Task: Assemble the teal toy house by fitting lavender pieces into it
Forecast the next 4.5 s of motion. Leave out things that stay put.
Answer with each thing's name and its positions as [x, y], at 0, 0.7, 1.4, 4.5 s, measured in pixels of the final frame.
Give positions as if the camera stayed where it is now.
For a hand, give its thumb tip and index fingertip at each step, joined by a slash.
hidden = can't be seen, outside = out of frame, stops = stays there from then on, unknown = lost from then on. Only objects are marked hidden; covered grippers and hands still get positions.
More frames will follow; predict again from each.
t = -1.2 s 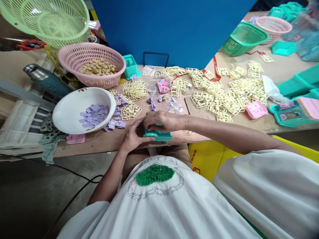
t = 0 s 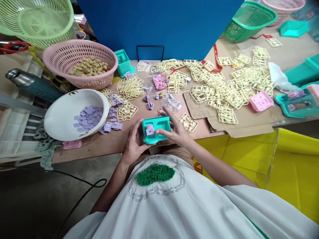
teal toy house: [157, 129] [158, 137] [157, 135] [154, 128]
lavender plastic piece: [150, 129] [152, 141] [151, 137] [146, 126]
left hand: [154, 146]/[141, 120] [151, 142]/[145, 131] [144, 135]/[145, 128] [138, 129]/[135, 119]
right hand: [155, 132]/[160, 106] [152, 145]/[167, 115] [153, 136]/[160, 117] [158, 79]/[158, 81]

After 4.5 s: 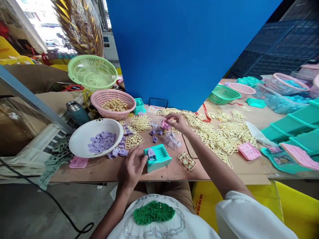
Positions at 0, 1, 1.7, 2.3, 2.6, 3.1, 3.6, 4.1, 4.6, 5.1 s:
lavender plastic piece: [151, 154] [152, 153] [157, 158] [159, 158] [159, 158] [160, 159] [157, 159] [159, 162] [154, 159] [154, 159]
tiny pink plastic piece: [165, 121] [154, 151] [162, 158] [165, 158] [165, 158] [165, 158] [161, 160] [161, 160] [160, 159] [158, 158]
left hand: [145, 155]/[143, 146] [159, 165]/[147, 147] [161, 169]/[153, 149] [160, 169]/[156, 149] [160, 169]/[156, 148] [164, 171]/[157, 150] [161, 170]/[153, 150] [161, 172]/[157, 152] [156, 169]/[150, 150] [155, 170]/[150, 150]
right hand: [164, 119]/[164, 121] [155, 150]/[156, 154] [163, 158]/[166, 163] [164, 157]/[167, 161] [167, 158]/[169, 162] [168, 160]/[170, 165] [163, 160]/[165, 166] [165, 163]/[167, 170] [162, 159]/[166, 165] [160, 158]/[161, 163]

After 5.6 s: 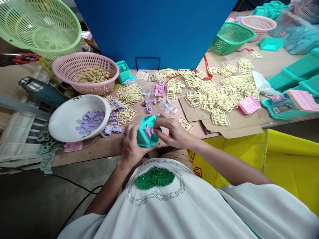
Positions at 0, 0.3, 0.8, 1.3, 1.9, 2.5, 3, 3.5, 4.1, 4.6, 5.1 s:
lavender plastic piece: [148, 131] [148, 132] [146, 133] [146, 135] [147, 138] [148, 138] [150, 139] [149, 139] [148, 138] [150, 139] [149, 137]
tiny pink plastic piece: [152, 131] hidden hidden hidden [155, 132] [156, 134] [154, 138] hidden hidden hidden hidden
right hand: [155, 130]/[156, 134] [155, 132]/[154, 136] [150, 132]/[152, 137] [151, 135]/[151, 137] [155, 133]/[158, 135] [155, 136]/[159, 138] [157, 138]/[157, 143] [154, 139]/[155, 144] [150, 140]/[150, 147] [155, 138]/[155, 141] [154, 135]/[151, 137]

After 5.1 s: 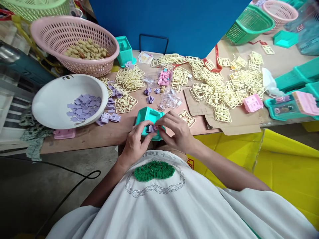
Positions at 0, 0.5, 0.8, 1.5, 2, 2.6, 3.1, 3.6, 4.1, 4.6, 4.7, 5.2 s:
teal toy house: [149, 121] [151, 120] [152, 120] [156, 121] [158, 120] [158, 120] [157, 120] [154, 123] [158, 127] [160, 126] stops
lavender plastic piece: [151, 129] [153, 128] [152, 126] [157, 123] [161, 123] [163, 124] [161, 125] [159, 127] [161, 128] [164, 127] stops
tiny pink plastic piece: hidden hidden [158, 125] [165, 121] [169, 121] [168, 123] [168, 123] [165, 125] [168, 126] [171, 125] stops
left hand: [153, 132]/[153, 125] [155, 131]/[154, 124] [153, 130]/[155, 122] [159, 126]/[156, 120] [163, 126]/[161, 120] [165, 126]/[164, 120] [163, 128]/[161, 121] [163, 131]/[160, 125] [165, 132]/[162, 126] [168, 131]/[164, 126] stops
right hand: [158, 128]/[155, 130] [162, 132]/[153, 129] [163, 131]/[156, 131] [167, 120]/[164, 123] [170, 121]/[170, 124] [172, 123]/[169, 129] [170, 123]/[168, 125] [167, 125]/[167, 127] [169, 125]/[169, 128] [173, 123]/[172, 127] stops

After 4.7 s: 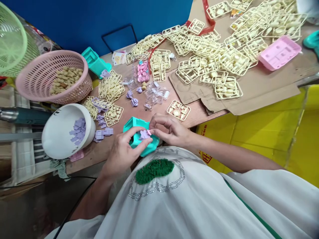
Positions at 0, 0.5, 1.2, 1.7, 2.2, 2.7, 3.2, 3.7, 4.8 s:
teal toy house: [141, 135] [142, 135] [141, 136] [141, 136] [141, 136] [141, 136] [141, 136] [141, 136] [133, 132]
right hand: [150, 131]/[151, 133] [149, 132]/[152, 134] [151, 133]/[152, 136] [150, 133]/[153, 135] [148, 133]/[153, 135] [148, 133]/[152, 135] [149, 133]/[152, 134] [151, 133]/[151, 136] [146, 137]/[146, 144]

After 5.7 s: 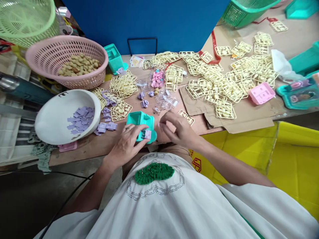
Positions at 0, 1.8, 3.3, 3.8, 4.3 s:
lavender plastic piece: [146, 134] [132, 129] [131, 126] [133, 128] [138, 132]
left hand: [146, 138]/[149, 128] [141, 140]/[127, 121] [139, 138]/[128, 121] [144, 136]/[130, 123] [141, 138]/[134, 128]
right hand: [162, 124]/[161, 128] [136, 131]/[125, 122] [137, 129]/[134, 127] [139, 136]/[134, 130] [142, 140]/[141, 133]

